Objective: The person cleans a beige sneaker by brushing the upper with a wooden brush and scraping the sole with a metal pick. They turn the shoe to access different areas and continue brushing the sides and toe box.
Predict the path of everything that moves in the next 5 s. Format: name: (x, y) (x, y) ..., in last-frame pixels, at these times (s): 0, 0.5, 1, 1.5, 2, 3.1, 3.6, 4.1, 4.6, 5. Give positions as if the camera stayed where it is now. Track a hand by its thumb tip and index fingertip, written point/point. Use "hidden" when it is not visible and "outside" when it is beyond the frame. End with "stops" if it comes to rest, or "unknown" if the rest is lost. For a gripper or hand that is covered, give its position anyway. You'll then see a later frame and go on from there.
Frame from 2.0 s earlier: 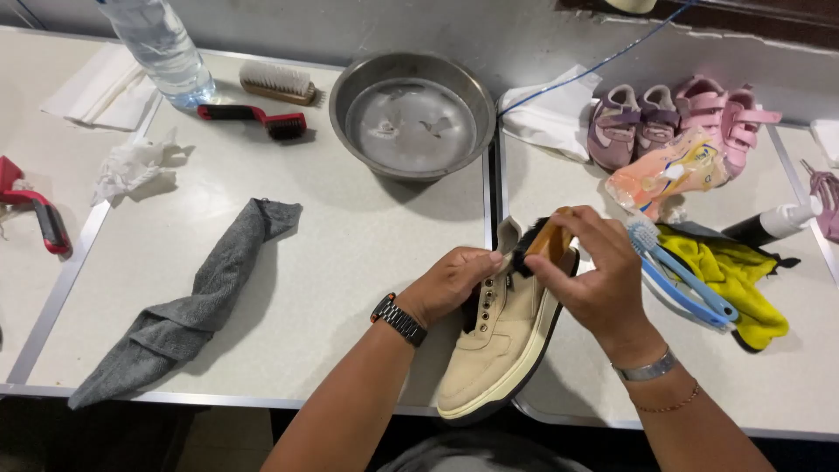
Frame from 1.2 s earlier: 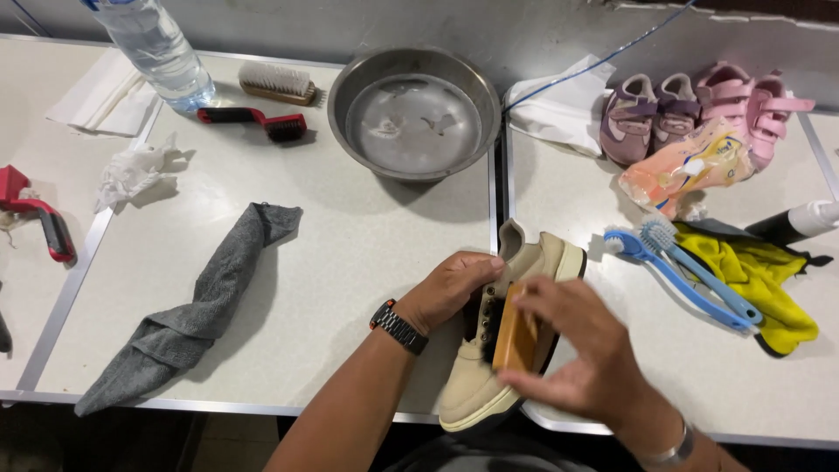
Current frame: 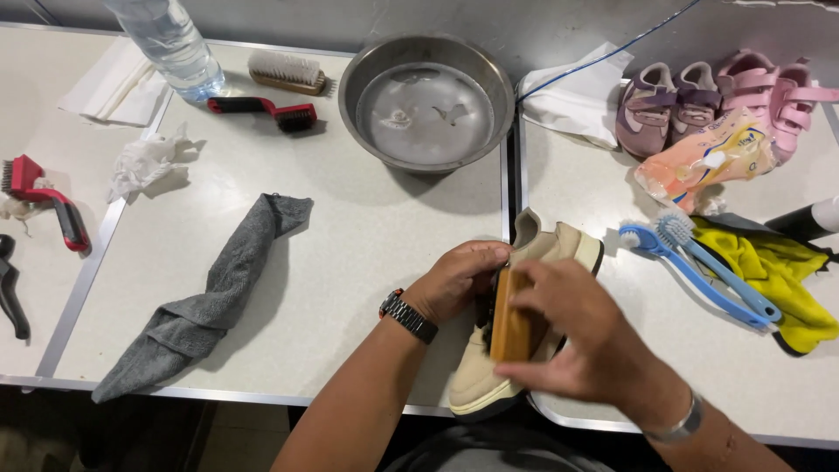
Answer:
beige sneaker: (516, 319) (515, 322) (515, 322) (517, 323) (520, 319) (520, 323) (519, 324) (523, 316) (533, 320) (535, 302)
wooden brush with black bristles: (509, 316) (517, 297) (546, 241) (537, 310) (542, 333) (518, 317) (556, 241) (576, 372) (630, 364) (647, 358)
left hand: (509, 252)/(499, 273) (508, 252)/(511, 277) (499, 254)/(509, 267) (504, 255)/(496, 276) (505, 255)/(500, 274) (510, 259)/(499, 279) (508, 260)/(511, 279) (503, 251)/(493, 275) (523, 277)/(490, 288) (546, 273)/(520, 295)
right hand: (492, 368)/(510, 303) (500, 345)/(524, 277) (521, 266)/(557, 215) (513, 348)/(537, 284) (520, 379)/(555, 310) (499, 371)/(525, 303) (537, 269)/(573, 224) (607, 426)/(603, 332) (682, 380)/(636, 323) (707, 369)/(643, 321)

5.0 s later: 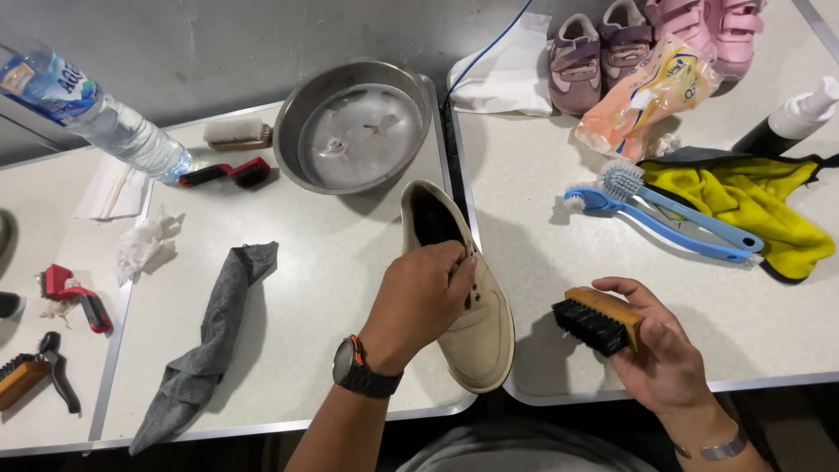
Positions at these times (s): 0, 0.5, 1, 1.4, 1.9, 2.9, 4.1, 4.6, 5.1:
beige sneaker: (461, 291) (464, 287) (463, 281) (452, 282) (451, 282) (473, 282) (467, 270) (452, 266) (463, 274)
wooden brush with black bristles: (598, 321) (577, 326) (516, 298) (468, 269) (467, 307) (670, 300) (471, 355) (435, 351) (446, 317)
left hand: (469, 260)/(445, 287) (413, 281)/(434, 244) (451, 255)/(455, 271) (447, 256)/(447, 273) (442, 262)/(446, 275) (453, 302)/(455, 298) (449, 308)/(443, 321) (422, 292)/(441, 286) (444, 305)/(452, 313)
right hand: (647, 321)/(598, 283) (617, 341)/(588, 289) (519, 357)/(524, 258) (467, 321)/(462, 241) (470, 360)/(454, 279) (736, 311)/(655, 277) (451, 406)/(479, 326) (431, 416)/(432, 333) (440, 374)/(450, 295)

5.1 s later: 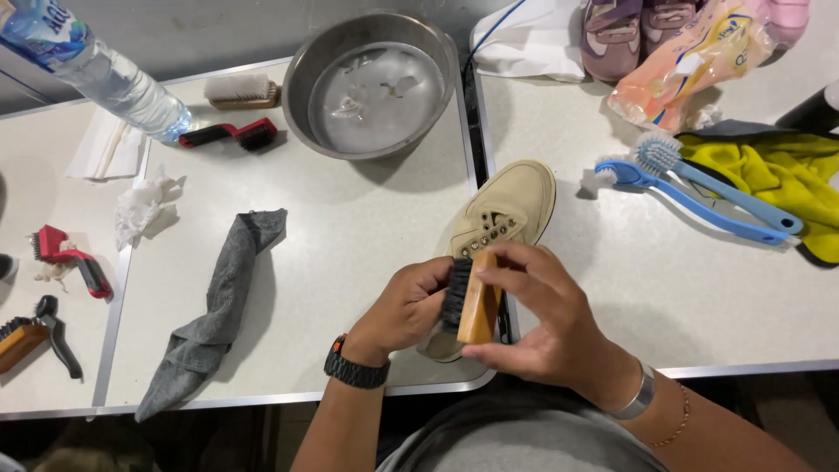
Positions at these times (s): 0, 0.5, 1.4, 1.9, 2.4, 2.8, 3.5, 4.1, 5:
beige sneaker: (488, 252) (487, 252) (486, 252) (485, 259) (470, 257) (474, 254) (474, 254) (477, 256) (402, 283)
wooden brush with black bristles: (472, 296) (602, 250) (599, 278) (598, 278) (598, 282) (599, 281) (594, 279) (594, 281) (566, 185)
pale blue round-headed brush: (717, 185) (717, 185) (717, 185) (717, 185) (717, 185) (717, 185) (717, 185) (717, 185) (701, 192)
left hand: (466, 284)/(474, 292) (480, 295)/(470, 301) (474, 337)/(450, 277) (475, 343)/(459, 302) (478, 344)/(421, 312) (477, 341)/(421, 290) (440, 305)/(453, 267) (455, 255)/(453, 262) (370, 270)/(383, 277)
right hand: (463, 355)/(478, 273) (592, 279)/(625, 231) (580, 319)/(618, 251) (583, 315)/(615, 249) (577, 318)/(616, 253) (577, 319)/(617, 252) (576, 316)/(612, 252) (576, 319)/(611, 254) (550, 207)/(581, 157)

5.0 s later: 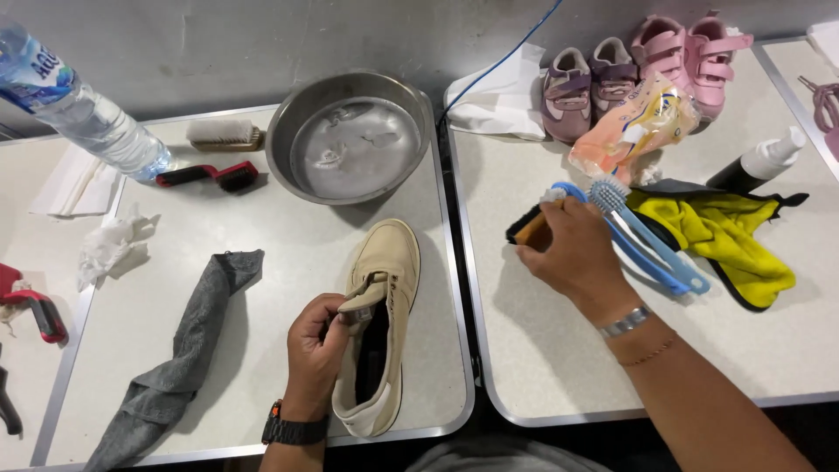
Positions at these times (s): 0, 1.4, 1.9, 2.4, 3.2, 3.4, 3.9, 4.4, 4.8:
wooden brush with black bristles: (530, 228) (548, 192) (491, 194) (441, 191) (506, 288) (523, 379) (457, 335) (513, 307) (480, 237)
bright blue curved brush: (620, 243) (593, 227) (586, 199) stops
orange plastic packet: (633, 128) (650, 119) (645, 126) stops
right hand: (516, 248)/(541, 203) (577, 203)/(550, 189) (494, 218)/(483, 189) (431, 221)/(434, 178) (502, 334)/(487, 278) (543, 424)/(498, 371) (450, 360)/(434, 340) (497, 351)/(505, 289) (460, 259)/(478, 222)

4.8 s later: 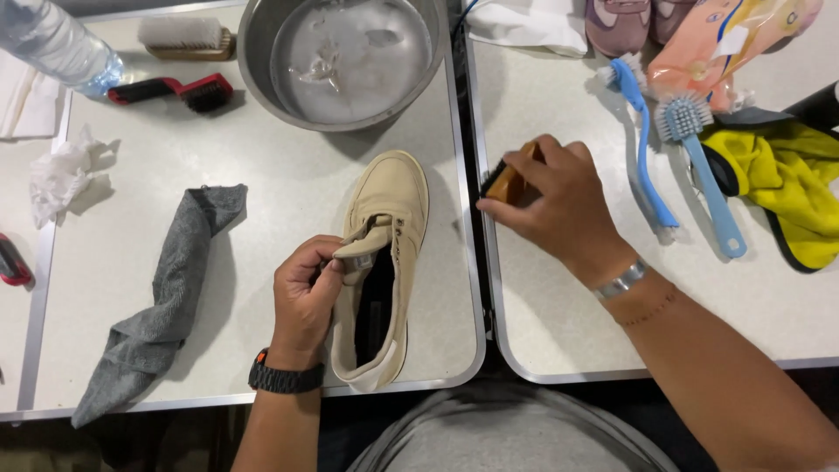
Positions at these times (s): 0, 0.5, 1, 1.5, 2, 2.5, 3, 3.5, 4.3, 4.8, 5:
beige sneaker: (379, 269) (379, 271) (377, 272) (374, 273) (372, 272) (375, 280) (367, 279) (348, 293) (356, 297) (393, 290) (406, 287)
wooden brush with black bristles: (509, 178) (564, 168) (585, 102) (528, 143) (572, 273) (570, 286) (662, 253) (670, 258) (584, 212) stops
thin metal pick: hidden hidden hidden hidden hidden hidden hidden hidden hidden (664, 174) (656, 244)
bright blue curved brush: (642, 142) (642, 142) (647, 130) (568, 111) stops
left hand: (343, 259)/(356, 262) (341, 260)/(354, 262) (339, 260)/(351, 262) (334, 259)/(346, 258) (327, 260)/(342, 259) (327, 261)/(347, 255) (328, 260)/(335, 247) (275, 285)/(292, 283) (371, 351)/(355, 299) (413, 348)/(405, 298) (414, 344)/(413, 279)
right hand: (482, 205)/(507, 161) (528, 196)/(567, 146) (554, 112)/(599, 82) (500, 160)/(537, 122) (540, 304)/(581, 255) (551, 321)/(573, 269) (637, 276)/(671, 227) (638, 286)/(676, 236) (676, 176)/(679, 189) (667, 198)/(664, 216) (654, 256)/(656, 263)

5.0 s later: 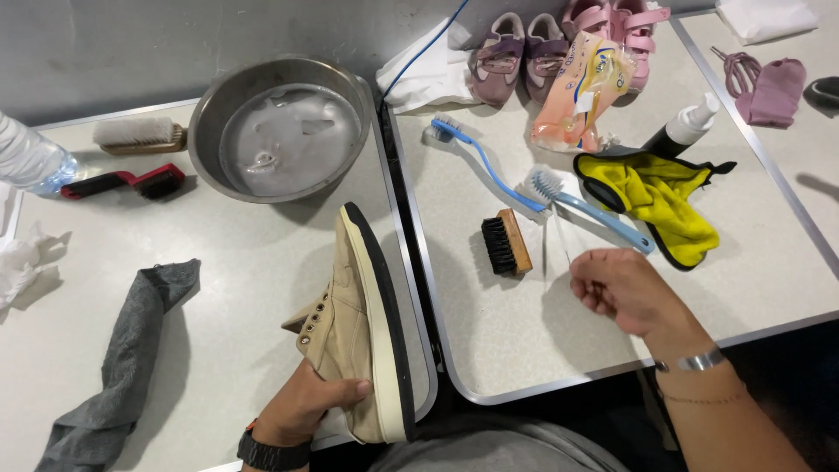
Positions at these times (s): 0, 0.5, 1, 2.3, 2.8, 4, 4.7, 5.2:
thin metal pick: (570, 264) (574, 352) (553, 351) (495, 350) (455, 245) (440, 268) (475, 356) (487, 421)
left hand: (369, 382)/(367, 323) (348, 344)/(345, 312) (352, 341)/(348, 303) (375, 364)/(369, 306) (367, 360)/(375, 314) (362, 353)/(369, 304) (350, 343)/(367, 305) (351, 341)/(367, 302)
right hand: (571, 274)/(574, 280) (582, 378)/(598, 388) (569, 364)/(578, 384) (487, 363)/(474, 343) (447, 242)/(425, 232) (418, 261)/(405, 254) (450, 353)/(438, 346) (477, 430)/(458, 439)

